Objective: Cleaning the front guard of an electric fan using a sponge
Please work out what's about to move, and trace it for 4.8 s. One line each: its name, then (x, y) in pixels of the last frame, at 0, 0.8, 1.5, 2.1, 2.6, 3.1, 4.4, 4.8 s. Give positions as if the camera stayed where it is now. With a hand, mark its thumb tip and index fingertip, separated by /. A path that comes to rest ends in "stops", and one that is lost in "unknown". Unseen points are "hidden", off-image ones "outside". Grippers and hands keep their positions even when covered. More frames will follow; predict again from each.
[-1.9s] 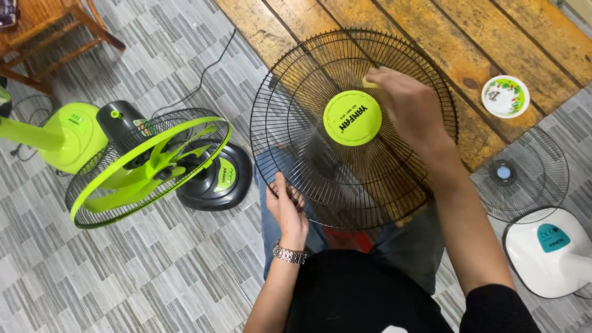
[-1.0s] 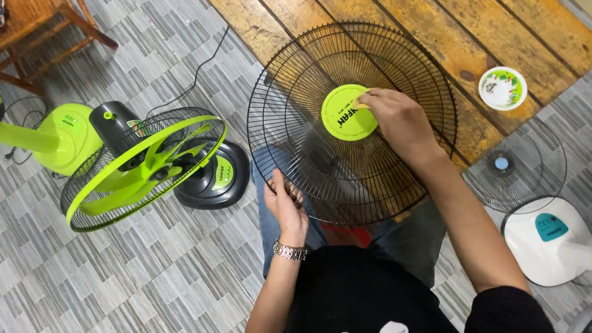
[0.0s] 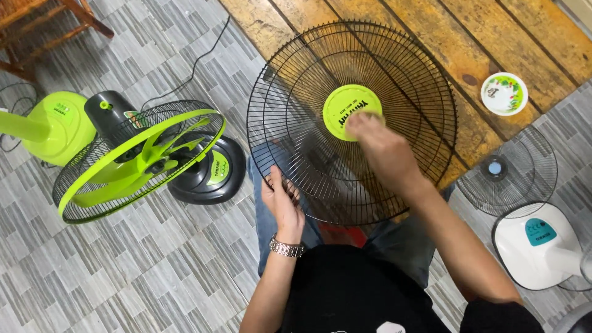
black wire fan guard with green hub: (352, 118) (350, 117) (349, 120) (338, 143) (347, 131) (352, 121) stops
round yellow sponge: (361, 122) (367, 97) (377, 81) hidden hidden (360, 154) (334, 120) (357, 128)
left hand: (271, 166)/(275, 182) (270, 166)/(275, 183) (268, 167)/(273, 181) (288, 167)/(290, 181) (284, 172)/(287, 184) (272, 169)/(275, 183) stops
right hand: (358, 136)/(348, 126) (378, 107)/(361, 95) (387, 88)/(374, 72) unknown

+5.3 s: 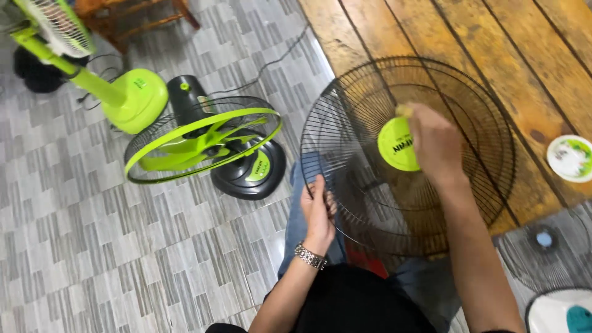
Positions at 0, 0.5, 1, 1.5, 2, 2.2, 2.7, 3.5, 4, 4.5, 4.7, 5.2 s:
round yellow sponge: (404, 111) (399, 169) (401, 101) (404, 190) (400, 94) (393, 86) (428, 105) (442, 99) (383, 159) (467, 87) (427, 114) (423, 140)
right hand: (409, 116)/(405, 108) (414, 173)/(399, 168) (396, 117)/(394, 104) (412, 202)/(400, 189) (407, 100)/(397, 89) (401, 91)/(390, 81) (435, 125)/(418, 110) (451, 104)/(447, 94) (384, 174)/(375, 162) (472, 93)/(470, 78) (417, 123)/(419, 117) (425, 142)/(422, 135)

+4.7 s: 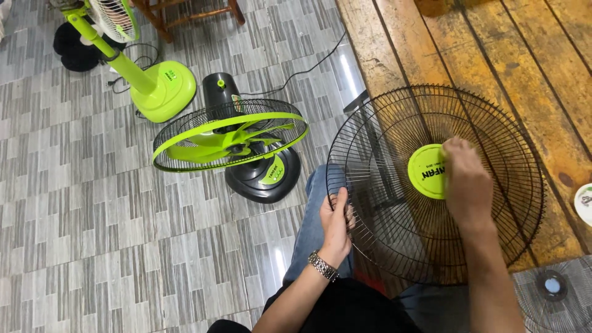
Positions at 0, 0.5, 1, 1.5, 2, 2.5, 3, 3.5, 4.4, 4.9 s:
black wire fan guard with green hub: (437, 178) (433, 178) (433, 180) (434, 180) (433, 180) (426, 177) (388, 152) (431, 185) (447, 194) (446, 196)
round yellow sponge: (455, 148) (450, 173) (409, 181) (458, 137) (418, 217) (450, 144) (420, 189) (494, 147) (483, 144) (435, 229)
left hand: (342, 191)/(339, 204) (339, 186)/(335, 204) (339, 188)/(335, 206) (340, 192)/(339, 205) (337, 192)/(336, 205) (332, 188)/(329, 204) (307, 185)/(311, 200) (345, 195)/(346, 212) (348, 204)/(347, 218) (347, 201)/(345, 214)
right hand: (444, 155)/(447, 150) (452, 175)/(449, 167) (407, 193)/(400, 177) (458, 142)/(459, 137) (417, 236)/(409, 217) (446, 152)/(443, 143) (414, 202)/(409, 192) (490, 161)/(496, 142) (489, 153)/(492, 143) (442, 246)/(431, 233)

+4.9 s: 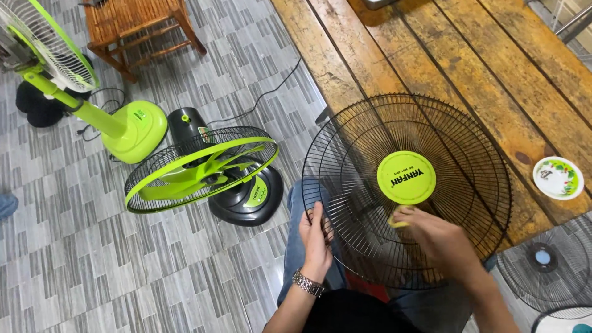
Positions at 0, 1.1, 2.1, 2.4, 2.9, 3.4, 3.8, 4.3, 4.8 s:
black wire fan guard with green hub: (406, 185) (408, 182) (407, 178) (408, 174) (413, 174) (414, 169) (412, 166) (408, 168) (408, 163)
round yellow sponge: (400, 218) (453, 164) (336, 131) (329, 187) (390, 254) (412, 185) (306, 138) (317, 176) (353, 226)
left hand: (317, 206)/(317, 218) (305, 205)/(318, 221) (306, 199)/(315, 218) (306, 188)/(314, 209) (311, 190)/(317, 204) (316, 204)/(319, 199) (321, 218)/(333, 216) (315, 214)/(324, 215) (310, 201)/(319, 202)
right hand: (408, 233)/(396, 223) (467, 163)/(460, 155) (329, 141)/(323, 139) (325, 209)/(313, 202) (393, 286)/(378, 266) (412, 188)/(407, 176) (311, 144)/(301, 131) (322, 203)/(307, 186) (359, 259)/(337, 237)

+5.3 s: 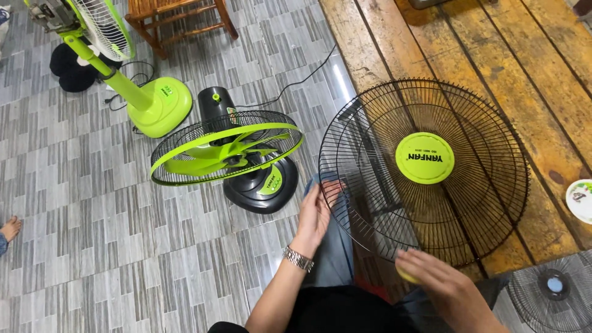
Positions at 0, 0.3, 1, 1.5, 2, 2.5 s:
black wire fan guard with green hub: (425, 166) (427, 167) (416, 163) (414, 169) (411, 190) (425, 193)
round yellow sponge: (408, 270) (372, 221) (476, 260) (532, 184) (502, 234) (425, 282)
left hand: (316, 186)/(326, 182) (332, 200)/(330, 182) (319, 184)/(320, 172) (326, 193)/(319, 181) (315, 201)/(319, 204) (327, 215)/(334, 220)
right hand: (416, 283)/(396, 262) (375, 230)/(362, 208) (487, 293)/(470, 274) (536, 200)/(539, 173) (500, 259)/(509, 221) (435, 305)/(420, 273)

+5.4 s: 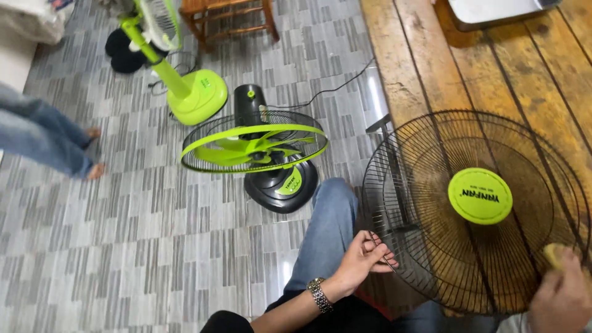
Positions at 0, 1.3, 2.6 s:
black wire fan guard with green hub: (479, 204) (517, 216) (529, 224)
round yellow sponge: (554, 255) outside outside
left hand: (383, 247)/(378, 243) (402, 259)/(405, 257) (408, 264)/(407, 263)
right hand: (561, 278)/(561, 253) outside outside

